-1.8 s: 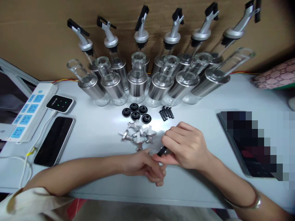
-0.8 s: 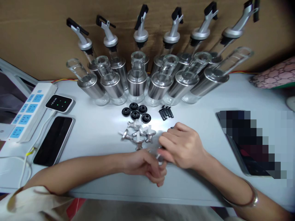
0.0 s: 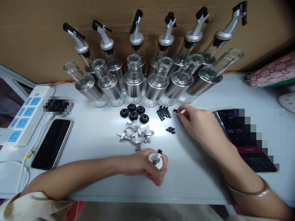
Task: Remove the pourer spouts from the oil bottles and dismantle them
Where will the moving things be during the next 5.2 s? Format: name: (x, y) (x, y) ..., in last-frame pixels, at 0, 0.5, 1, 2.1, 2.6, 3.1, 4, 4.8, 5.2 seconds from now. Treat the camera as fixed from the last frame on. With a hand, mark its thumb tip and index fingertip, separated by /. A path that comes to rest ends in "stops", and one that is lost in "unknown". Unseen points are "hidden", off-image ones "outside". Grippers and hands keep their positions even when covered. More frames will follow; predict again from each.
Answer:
black spout lever: (176, 111) (170, 114) (170, 115) (168, 115) hidden hidden (169, 114) (171, 113) (171, 113)
small black spout tip cap: (159, 152) (160, 151) (160, 150) (160, 150) (160, 150) (160, 149) (160, 147) (160, 143) hidden
left hand: (169, 197)/(156, 171) (170, 196)/(157, 171) (169, 193)/(157, 170) (165, 187)/(158, 171) (165, 187)/(159, 171) (165, 186)/(159, 171) (167, 184)/(158, 169) (167, 180)/(156, 168) (170, 185)/(157, 171)
right hand: (180, 114)/(178, 113) (177, 117)/(170, 113) (178, 116)/(166, 115) (172, 118)/(162, 117) (165, 123)/(159, 119) (164, 123)/(159, 119) (174, 115)/(168, 116) (158, 141)/(166, 153) (159, 142)/(175, 155)

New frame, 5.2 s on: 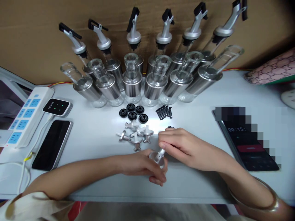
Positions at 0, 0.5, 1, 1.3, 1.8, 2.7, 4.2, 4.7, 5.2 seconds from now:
silver spout body: (159, 158) (162, 154) (160, 152) (160, 151) (160, 152) (159, 150) stops
black rubber stopper: hidden hidden (159, 164) hidden hidden (157, 160) stops
left hand: (169, 185)/(156, 172) (176, 169)/(160, 172) (170, 157)/(160, 166) (173, 159)/(154, 167) (174, 161)/(161, 165) (161, 144)/(162, 166) (161, 150)/(161, 163) stops
right hand: (157, 142)/(174, 154) (158, 139)/(177, 148) (157, 139)/(173, 148) (158, 139)/(176, 149) (159, 139)/(178, 149) (158, 133)/(175, 146) (171, 121)/(178, 122) (180, 121)/(173, 124) (181, 124)/(169, 127)

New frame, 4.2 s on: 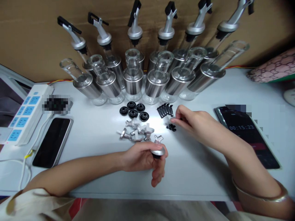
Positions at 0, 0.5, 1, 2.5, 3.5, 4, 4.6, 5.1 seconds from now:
small black spout tip cap: hidden (177, 121) (174, 125) (172, 125) hidden hidden hidden hidden
silver spout body: (158, 147) (158, 147) (158, 147) (157, 148) (153, 155) (154, 160) (161, 155) (158, 161)
black rubber stopper: (157, 157) (156, 157) (156, 157) (155, 157) hidden hidden (154, 157) (152, 166)
left hand: (162, 148)/(161, 161) (161, 149)/(161, 160) (162, 149)/(161, 161) (162, 150)/(160, 161) (171, 180)/(146, 171) (171, 187)/(143, 181) (175, 171)/(152, 172) (174, 192)/(141, 177)
right hand: (172, 119)/(179, 120) (181, 120)/(173, 122) (182, 122)/(170, 125) (173, 130)/(170, 127) (157, 154)/(147, 151) (158, 161)/(154, 157) (160, 144)/(185, 155) (167, 169)/(156, 154)

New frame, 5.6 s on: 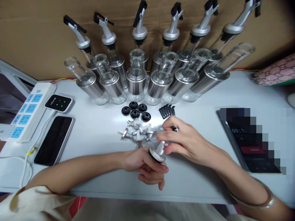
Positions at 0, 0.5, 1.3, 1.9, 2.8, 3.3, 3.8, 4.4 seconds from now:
silver spout body: (159, 152) (162, 153) (164, 147) (215, 121) (193, 116) (164, 121) (153, 144) (154, 138)
black rubber stopper: (153, 157) (155, 155) (157, 151) (136, 130) (125, 109) stops
left hand: (176, 175)/(144, 171) (181, 169)/(150, 172) (179, 162)/(154, 170) (130, 134)/(124, 137) (118, 103)/(121, 102) (121, 110)/(123, 109) (123, 109)/(125, 109) (131, 126)/(126, 117)
right hand: (167, 151)/(156, 142) (162, 138)/(179, 148) (165, 131)/(181, 146) (221, 111)/(207, 130) (206, 106)/(196, 123) (172, 124)/(169, 122) (159, 144)/(156, 143) (162, 142)/(153, 130)

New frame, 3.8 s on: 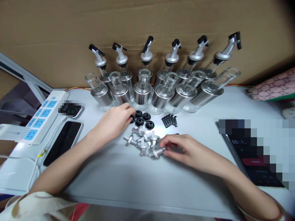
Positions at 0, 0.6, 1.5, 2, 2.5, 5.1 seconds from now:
silver spout body: (157, 152) (158, 145) (154, 147) (153, 149) (151, 149) (151, 153)
pile of silver spout bodies: (141, 140) (141, 140) (144, 145) (144, 145) (144, 144) (140, 143)
left hand: (130, 117)/(131, 117) (137, 132)/(133, 124) (146, 162)/(146, 138) (145, 155)/(145, 138) (145, 156)/(145, 138) (102, 70)/(102, 65)
right hand: (163, 151)/(160, 151) (166, 149)/(157, 137) (158, 154)/(150, 139) stops

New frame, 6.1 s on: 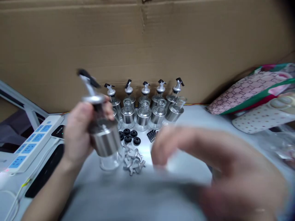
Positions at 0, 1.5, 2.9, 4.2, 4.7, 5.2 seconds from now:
glass oil bottle with steel sleeve: (106, 140) (138, 180) hidden (98, 107) (99, 106) hidden
silver pourer spout with black lever and stopper: (92, 93) (146, 131) (188, 103) (184, 105) (183, 106) (178, 108)
left hand: (101, 109)/(116, 108) (150, 135)/(152, 142) unknown
right hand: (187, 178)/(160, 158) (137, 109)/(143, 127) (180, 88)/(187, 97) (176, 89)/(182, 100) (177, 86)/(183, 100) (179, 90)/(177, 104)

